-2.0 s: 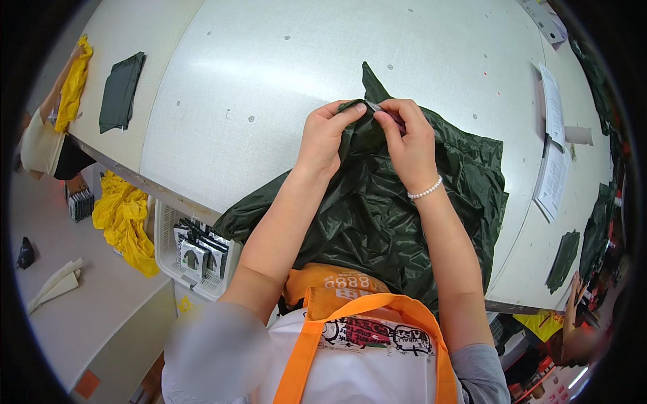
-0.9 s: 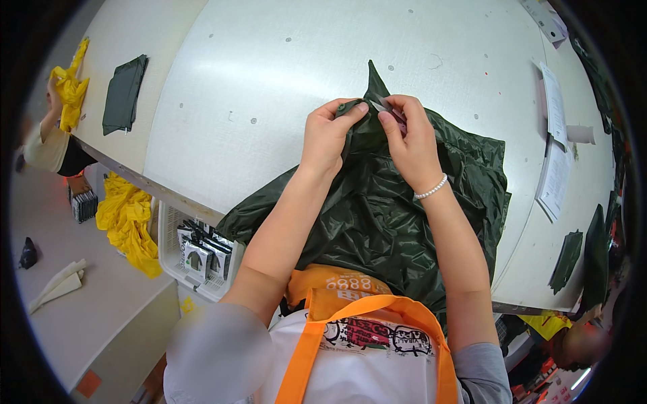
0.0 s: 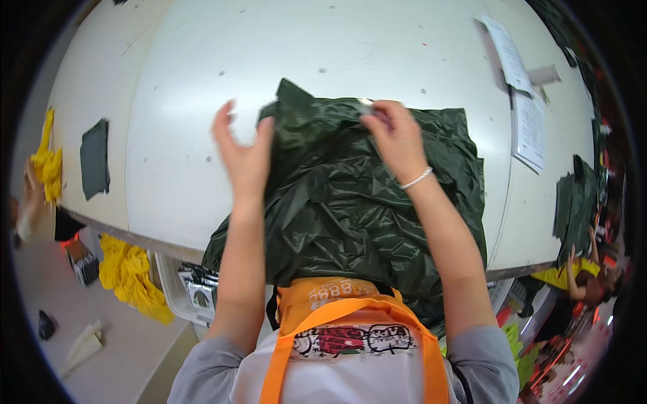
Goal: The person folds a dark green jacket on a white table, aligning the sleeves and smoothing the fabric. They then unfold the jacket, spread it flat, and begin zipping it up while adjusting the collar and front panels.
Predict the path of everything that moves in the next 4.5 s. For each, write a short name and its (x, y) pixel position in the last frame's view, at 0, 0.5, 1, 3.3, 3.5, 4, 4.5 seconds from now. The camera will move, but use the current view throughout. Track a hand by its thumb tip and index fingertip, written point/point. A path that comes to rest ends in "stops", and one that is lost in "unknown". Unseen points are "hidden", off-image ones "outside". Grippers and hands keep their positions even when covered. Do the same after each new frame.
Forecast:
dark green rain jacket: (349, 197) (349, 197) (330, 176) (306, 121) (322, 140) stops
small pink thread snips: (375, 110) (515, 196) (519, 192) stops
left hand: (261, 122)/(242, 107) (376, 194)/(370, 187) (440, 230)/(438, 222) unknown
right hand: (375, 117)/(380, 111) (497, 180)/(506, 179) (452, 215)/(451, 196) unknown

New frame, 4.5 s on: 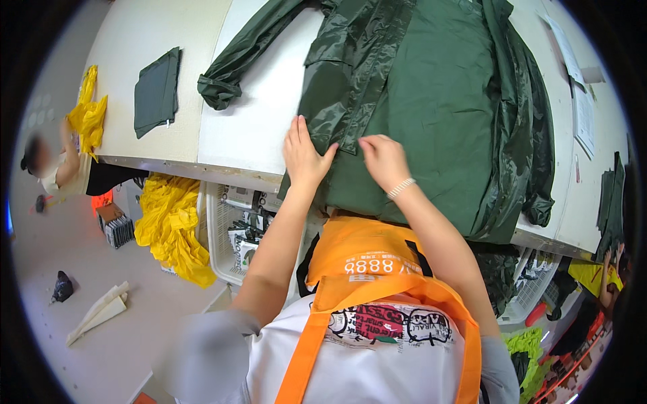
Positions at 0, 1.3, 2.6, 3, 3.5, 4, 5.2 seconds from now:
dark green rain jacket: (414, 96) (444, 112) (446, 112) (453, 113) (453, 117) (454, 119) (448, 121)
left hand: (331, 142)/(303, 117) (404, 168)/(408, 170) (448, 180)/(451, 182) (451, 179)/(457, 183) (451, 180)/(454, 183) (443, 182)/(443, 182) (435, 208)/(423, 213)
right hand: (368, 142)/(368, 143) (452, 165)/(459, 160) (454, 201)/(459, 194) (466, 194)/(462, 198) (457, 199)/(462, 198) (455, 207)/(453, 209) (444, 205)/(444, 210)

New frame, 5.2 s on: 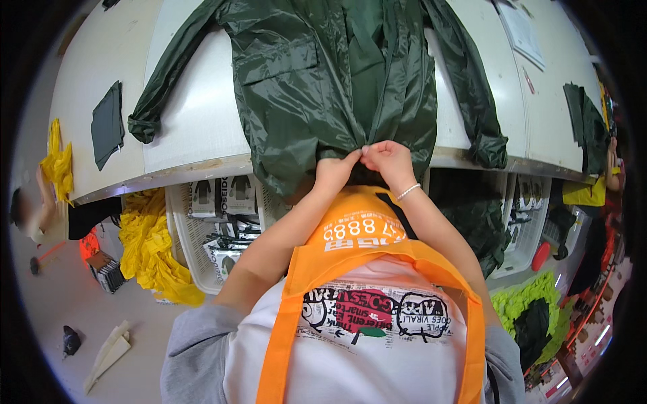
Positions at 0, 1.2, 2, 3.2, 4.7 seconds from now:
dark green rain jacket: (344, 66) (333, 69) (342, 53) (361, 48) outside
left hand: (360, 154)/(351, 164) (361, 212)/(365, 220) (228, 80)/(238, 84) (214, 146)/(212, 155) outside
right hand: (366, 147)/(369, 153) outside (446, 73)/(446, 79) (505, 123)/(504, 134) outside

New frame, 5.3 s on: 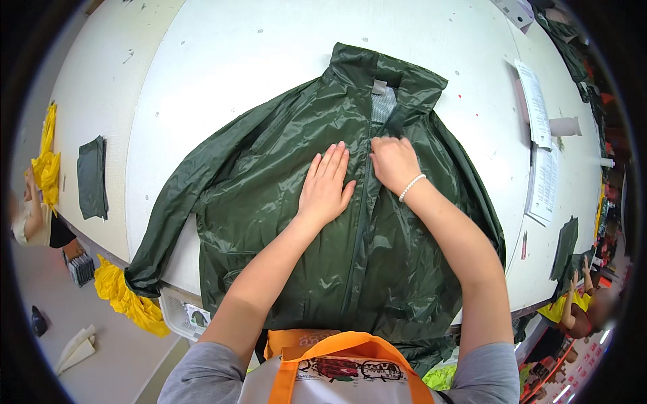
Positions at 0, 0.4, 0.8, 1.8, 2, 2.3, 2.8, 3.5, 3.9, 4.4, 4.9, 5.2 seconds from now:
dark green rain jacket: (359, 197) (361, 192) (359, 189) (354, 211) (355, 212) (353, 215) (351, 215) (357, 204) (356, 194) (353, 200) (357, 214) (355, 207)
left hand: (352, 183)/(345, 151) (355, 156)/(343, 135) (369, 101)/(351, 103) (354, 181)/(335, 186) (357, 190)/(343, 203) (349, 184)/(344, 197) (253, 257)/(241, 234) (337, 207)/(314, 203) (358, 210)/(348, 221) (356, 203)/(351, 209) (348, 288)/(335, 298) (348, 291)/(342, 294)
right hand: (376, 154)/(379, 152) (388, 104)/(394, 99) (376, 107)/(377, 104) (363, 200)/(366, 193) (360, 203)/(362, 198) (345, 203)/(352, 200) (426, 274)/(443, 258) (387, 225)/(391, 220) (359, 222)/(362, 218) (354, 214)/(359, 209) (349, 299)/(351, 294) (345, 296)/(348, 292)

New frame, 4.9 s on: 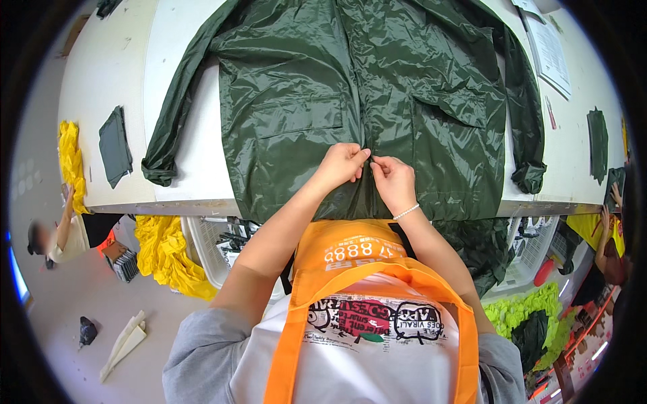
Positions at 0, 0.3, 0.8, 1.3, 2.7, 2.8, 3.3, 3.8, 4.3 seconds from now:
dark green rain jacket: (362, 86) (358, 80) (359, 83) (345, 71) (345, 71) (345, 71) (345, 71) (342, 50) (346, 52)
small pink thread snips: (551, 113) (551, 113) (551, 113) (551, 113) (552, 98) (548, 100) (482, 33) (315, 43) (323, 30)
left hand: (368, 152)/(358, 167) (367, 150)/(363, 159) (314, 178)/(300, 153) (355, 170)/(335, 169) (351, 168)/(342, 141) (352, 169)/(342, 142) (301, 162)/(287, 136) (249, 83)/(247, 82) (231, 71)/(231, 69)
right hand: (372, 165)/(374, 160) (367, 161)/(370, 159) (420, 167)/(435, 142) (381, 169)/(400, 160) (543, 99)/(547, 93) (545, 100)/(549, 96) (484, 41)/(486, 37) (319, 54)/(319, 51) (319, 44)/(323, 47)

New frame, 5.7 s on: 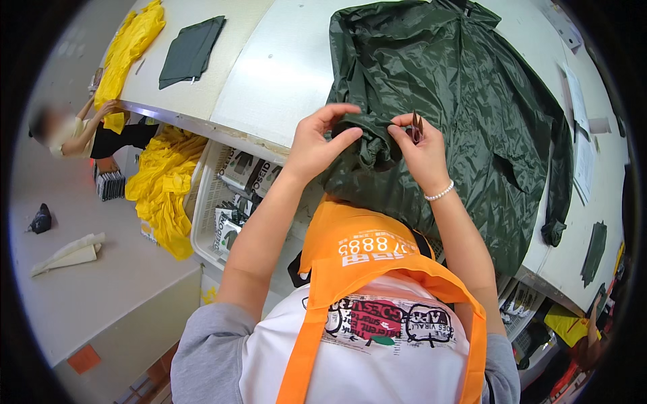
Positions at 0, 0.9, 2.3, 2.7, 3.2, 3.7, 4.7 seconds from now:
small pink thread snips: (416, 128) (411, 121) (449, 115) (419, 130) (403, 131) (405, 135) (402, 136)
left hand: (348, 128)/(350, 108) (364, 126)/(369, 134) (360, 112)/(366, 122) (356, 106)/(364, 119) (367, 112)/(375, 124) (370, 121)/(373, 134) (348, 107)/(357, 98)
right hand: (388, 131)/(392, 125) (385, 129)/(382, 125) (437, 112)/(419, 109) (406, 132)/(416, 120) (394, 133)/(402, 128) (396, 138)/(403, 129) (373, 158)/(375, 132)

